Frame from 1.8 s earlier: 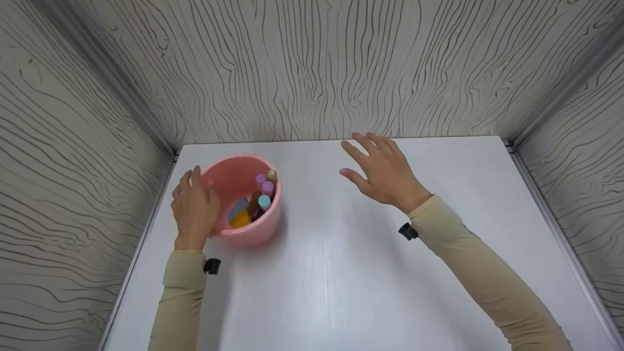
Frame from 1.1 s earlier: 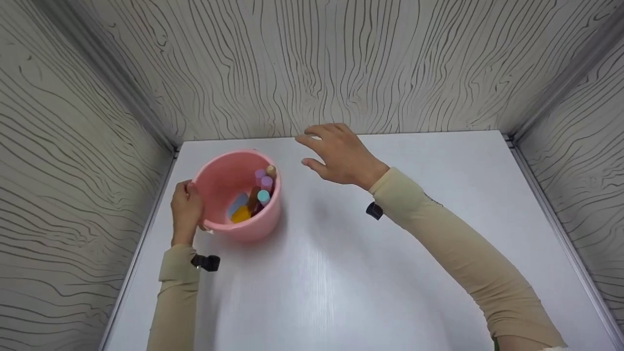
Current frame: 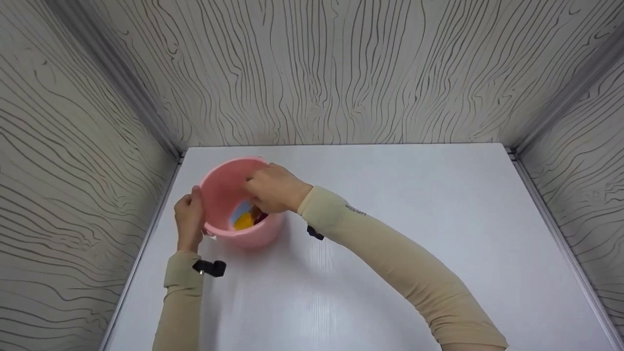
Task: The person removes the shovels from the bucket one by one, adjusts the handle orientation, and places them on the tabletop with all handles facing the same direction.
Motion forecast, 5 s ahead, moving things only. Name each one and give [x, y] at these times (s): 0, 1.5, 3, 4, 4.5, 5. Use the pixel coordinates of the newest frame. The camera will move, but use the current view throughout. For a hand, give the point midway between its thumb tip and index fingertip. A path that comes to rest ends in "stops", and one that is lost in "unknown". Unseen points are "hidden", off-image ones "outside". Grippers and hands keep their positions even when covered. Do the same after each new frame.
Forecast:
yellow shovel with wooden handle: [250, 216] [238, 225] [241, 221] [242, 185] [256, 174] [275, 165]
right hand: [257, 205] [256, 223] [257, 215] [265, 197] [272, 184] [292, 178]

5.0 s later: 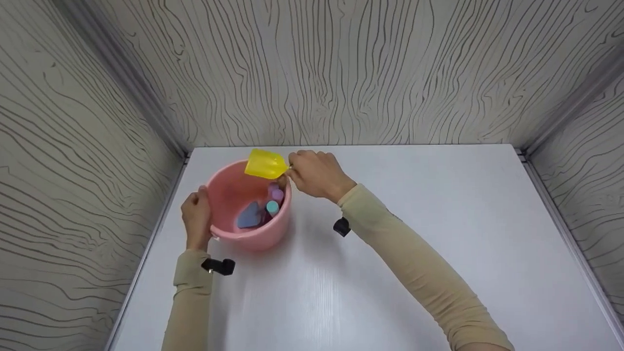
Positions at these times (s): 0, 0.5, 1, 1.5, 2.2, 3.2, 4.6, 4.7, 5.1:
yellow shovel with wooden handle: [280, 167] [314, 164] [324, 172] [325, 184] [328, 200] [326, 212] [322, 215] [322, 214] [321, 223]
right hand: [297, 180] [318, 184] [324, 197] [325, 208] [328, 224] [324, 238] [320, 246] [319, 246] [325, 233]

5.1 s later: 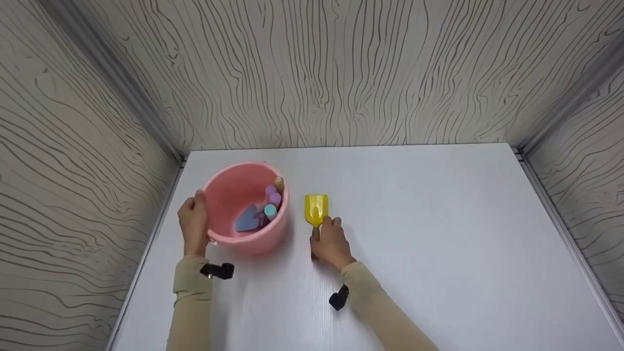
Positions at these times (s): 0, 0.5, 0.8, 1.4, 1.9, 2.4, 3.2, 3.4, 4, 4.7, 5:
light blue pointed shovel: [253, 216] [253, 216] [253, 216] [253, 216] [253, 216] [253, 216] [247, 220] [247, 221] [245, 223] [237, 217] [232, 214]
right hand: [323, 235] [317, 188] [295, 180] [260, 186] [255, 202] [265, 205] [277, 203] [275, 209] [266, 212] [260, 212] [255, 206]

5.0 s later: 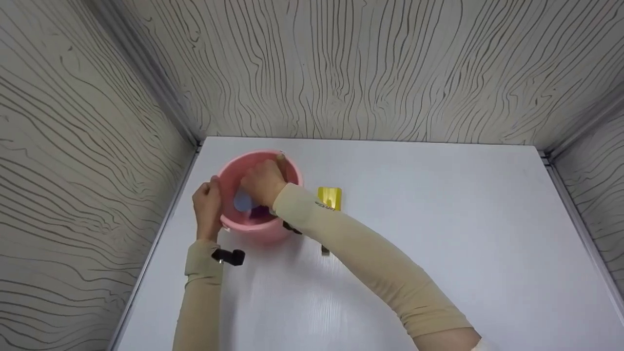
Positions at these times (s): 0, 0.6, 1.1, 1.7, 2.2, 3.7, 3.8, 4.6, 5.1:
light blue pointed shovel: [245, 201] [248, 195] [268, 195] [267, 188] [271, 178] [348, 178] [350, 182] [365, 207] [368, 214]
right hand: [268, 194] [272, 191] [286, 195] [285, 196] [285, 185] [356, 197] [358, 200] [368, 225] [372, 235]

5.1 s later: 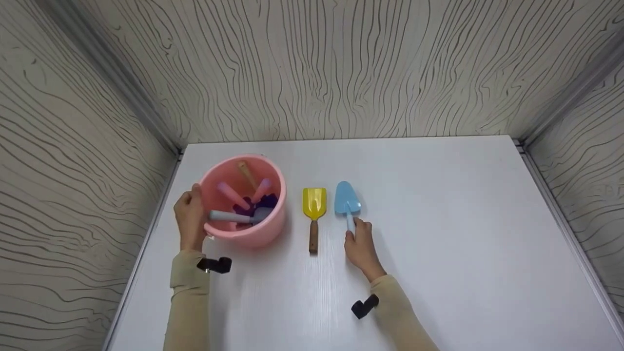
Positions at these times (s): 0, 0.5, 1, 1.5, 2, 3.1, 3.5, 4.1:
right hand: [358, 232] [357, 234] [357, 234] [357, 240] [353, 223] [267, 185] [254, 185] [262, 194]

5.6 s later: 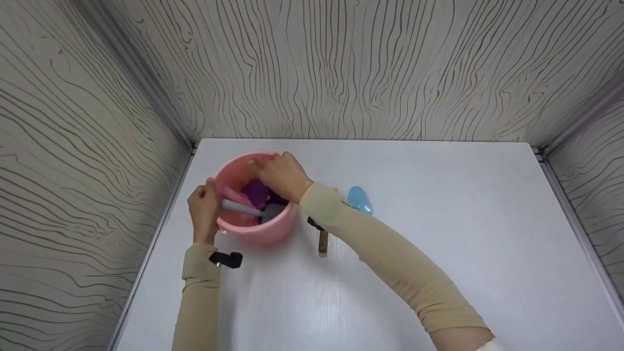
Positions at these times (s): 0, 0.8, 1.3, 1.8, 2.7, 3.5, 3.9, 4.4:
purple shovel with pink handle: [258, 191] [265, 174] [280, 167] [300, 161] [334, 168] [367, 192] [379, 199] [389, 210]
right hand: [268, 177] [286, 173] [306, 175] [324, 178] [349, 193] [375, 212] [386, 218] [397, 228]

